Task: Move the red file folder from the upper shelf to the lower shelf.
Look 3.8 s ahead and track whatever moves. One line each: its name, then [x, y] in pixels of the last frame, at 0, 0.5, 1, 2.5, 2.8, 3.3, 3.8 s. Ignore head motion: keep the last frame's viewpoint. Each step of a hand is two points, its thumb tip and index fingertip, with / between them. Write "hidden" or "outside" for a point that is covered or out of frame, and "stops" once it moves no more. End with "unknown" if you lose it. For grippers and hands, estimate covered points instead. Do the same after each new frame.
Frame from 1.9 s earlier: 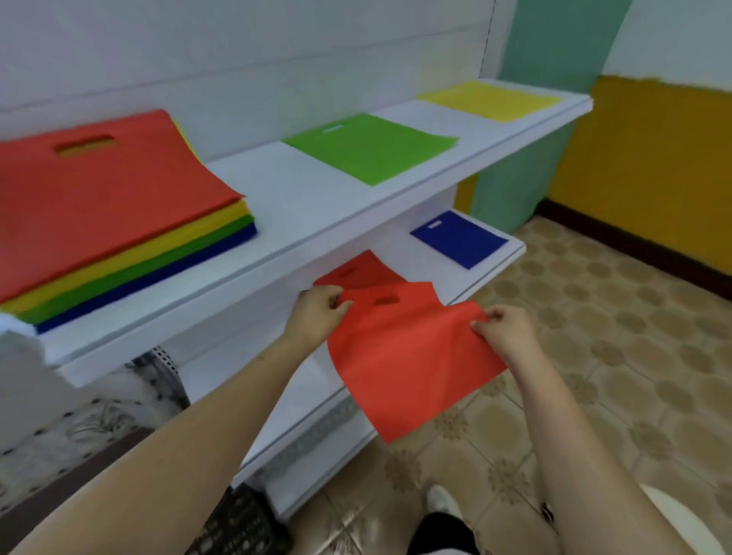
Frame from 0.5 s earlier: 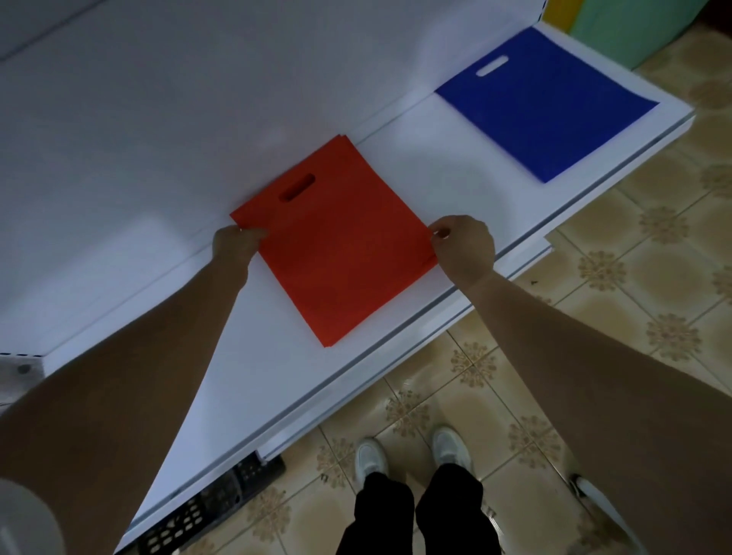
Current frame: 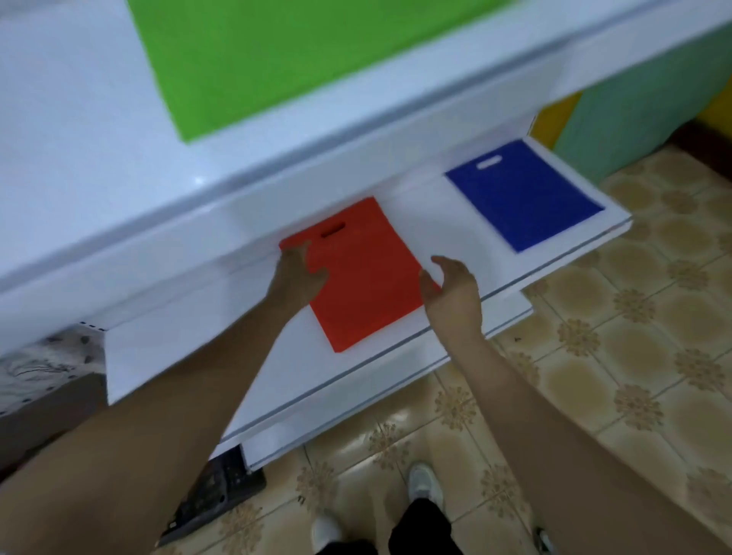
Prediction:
red bag-like folder with handle slot: outside outside outside [34, 478] [331, 529] [391, 301] [360, 286]
left hand: [327, 271]/[313, 250] [87, 462]/[134, 396] unknown
right hand: [424, 270]/[432, 258] [58, 552]/[76, 443] unknown

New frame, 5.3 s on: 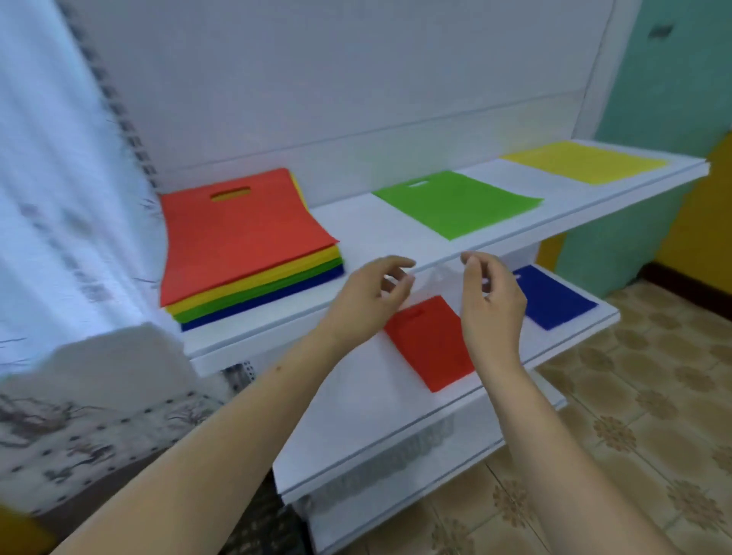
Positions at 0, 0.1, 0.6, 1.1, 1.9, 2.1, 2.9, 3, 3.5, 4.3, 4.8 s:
red bag-like folder with handle slot: [240, 233] [240, 233] [240, 233] [242, 230] [412, 318] [458, 355] [451, 335] [447, 336] [438, 335] [445, 335] [445, 335]
left hand: [401, 274]/[406, 264] [338, 243]/[346, 236] [205, 212]/[191, 193] [205, 207]/[206, 203] [384, 254]/[388, 215] [442, 321]/[456, 299] [405, 323]/[405, 318] [404, 324]/[401, 321] [412, 346]/[411, 344] [488, 317]/[485, 302] [348, 241]/[358, 228]
right hand: [469, 259]/[456, 255] [419, 254]/[410, 249] [276, 228]/[294, 200] [288, 228]/[290, 226] [502, 323]/[511, 307] [537, 345]/[536, 336] [502, 333]/[496, 333] [498, 334]/[490, 332] [479, 331]/[479, 331] [537, 280]/[529, 281] [436, 237]/[433, 229]

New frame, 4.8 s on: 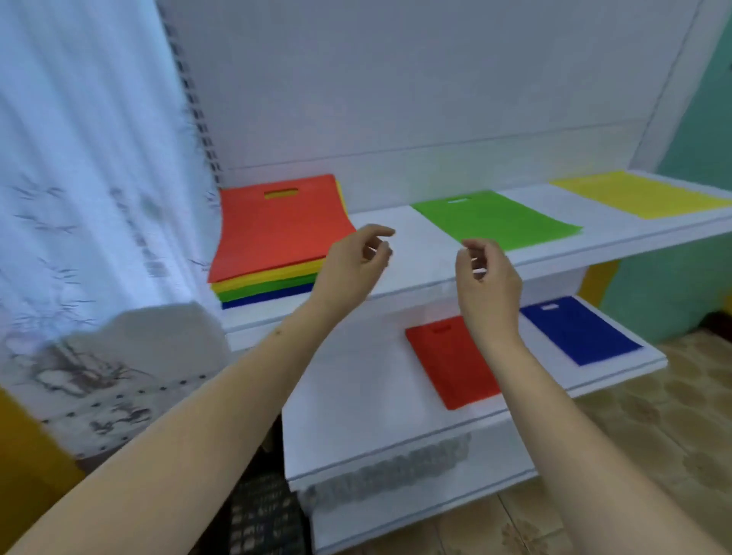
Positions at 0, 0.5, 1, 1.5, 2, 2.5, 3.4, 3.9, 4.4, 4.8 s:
red bag-like folder with handle slot: [281, 227] [281, 227] [287, 240] [330, 243] [414, 302] [531, 374] [456, 353] stops
left hand: [375, 245]/[386, 234] [258, 197]/[245, 181] [253, 204]/[253, 199] [258, 185]/[257, 181] [357, 246]/[355, 216] [481, 345]/[480, 345] [463, 401]/[440, 377] [465, 404]/[445, 376] [498, 348]/[488, 335] [383, 265]/[389, 263]
right hand: [459, 250]/[457, 243] [323, 221]/[338, 207] [322, 229]/[324, 226] [379, 258]/[384, 228] [498, 328]/[495, 320] [596, 374]/[596, 387] [499, 352]/[499, 356] [499, 356]/[509, 350] [530, 300]/[518, 301] [427, 206]/[419, 204]

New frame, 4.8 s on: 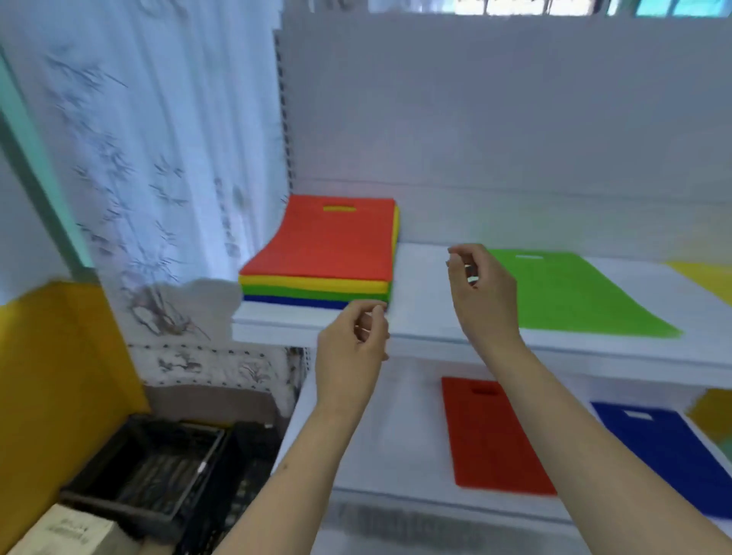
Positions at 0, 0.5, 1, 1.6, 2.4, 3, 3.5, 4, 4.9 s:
red bag-like folder with handle slot: [329, 238] [329, 238] [334, 249] [365, 259] [484, 432] [493, 489] [484, 453] [480, 435] [477, 429]
left hand: [371, 304]/[379, 304] [294, 253]/[262, 237] [284, 259]/[281, 252] [315, 260]/[310, 249] [429, 487]/[443, 466] [466, 506]/[463, 480] [467, 477]/[461, 459] [492, 482]/[465, 454] [411, 454]/[387, 423]
right hand: [449, 255]/[443, 251] [366, 219]/[383, 195] [368, 228]/[371, 225] [409, 202]/[406, 214] [568, 374]/[549, 356] [562, 431]/[544, 420] [541, 405]/[528, 396] [516, 403]/[521, 390] [412, 398]/[396, 376]

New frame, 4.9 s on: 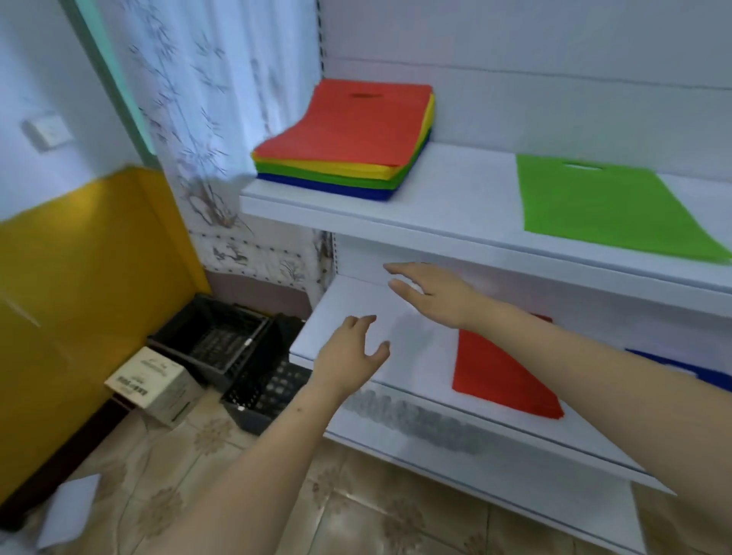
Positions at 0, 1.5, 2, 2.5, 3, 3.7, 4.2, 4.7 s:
red bag-like folder with handle slot: [355, 122] [355, 96] [454, 217] [473, 344] [502, 359] [507, 347] [512, 349] [506, 347]
left hand: [389, 337]/[375, 311] [313, 112]/[306, 95] [376, 215]/[368, 185] [410, 365]/[412, 369] [443, 373]/[448, 371] [470, 352]/[457, 347] [478, 368]/[463, 354] [457, 335]/[448, 310]
right hand: [392, 283]/[386, 266] [422, 54]/[429, 28] [555, 159]/[610, 111] [568, 300]/[573, 314] [560, 334]/[559, 340] [556, 399]/[564, 393] [543, 392]/[567, 394] [492, 302]/[496, 287]

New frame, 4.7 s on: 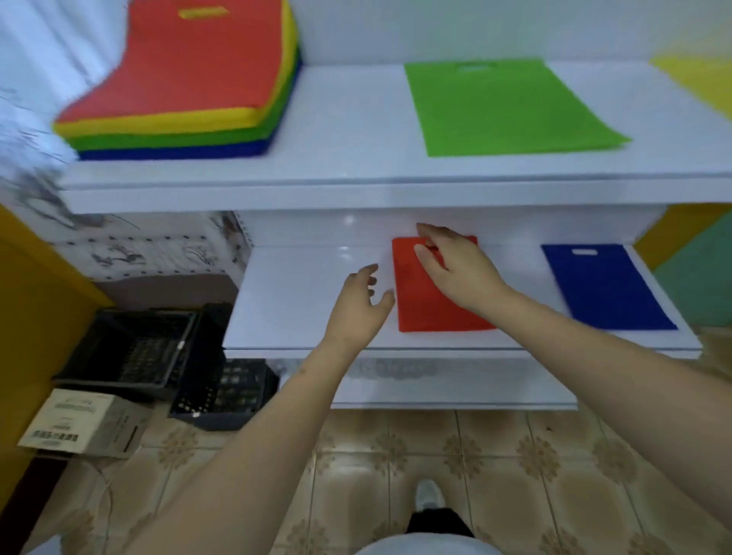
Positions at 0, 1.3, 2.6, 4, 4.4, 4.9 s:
red bag-like folder with handle slot: [192, 59] [209, 77] [406, 270] [439, 280] [440, 279] [438, 285]
left hand: [386, 288]/[371, 263] [143, 93]/[130, 81] [328, 315]/[327, 302] [414, 307]/[408, 289] [416, 330]/[413, 304] [431, 310]/[418, 284]
right hand: [413, 244]/[414, 225] [246, 38]/[252, 9] [512, 222]/[541, 188] [477, 325]/[491, 320] [476, 324]/[483, 309] [471, 275]/[480, 261]

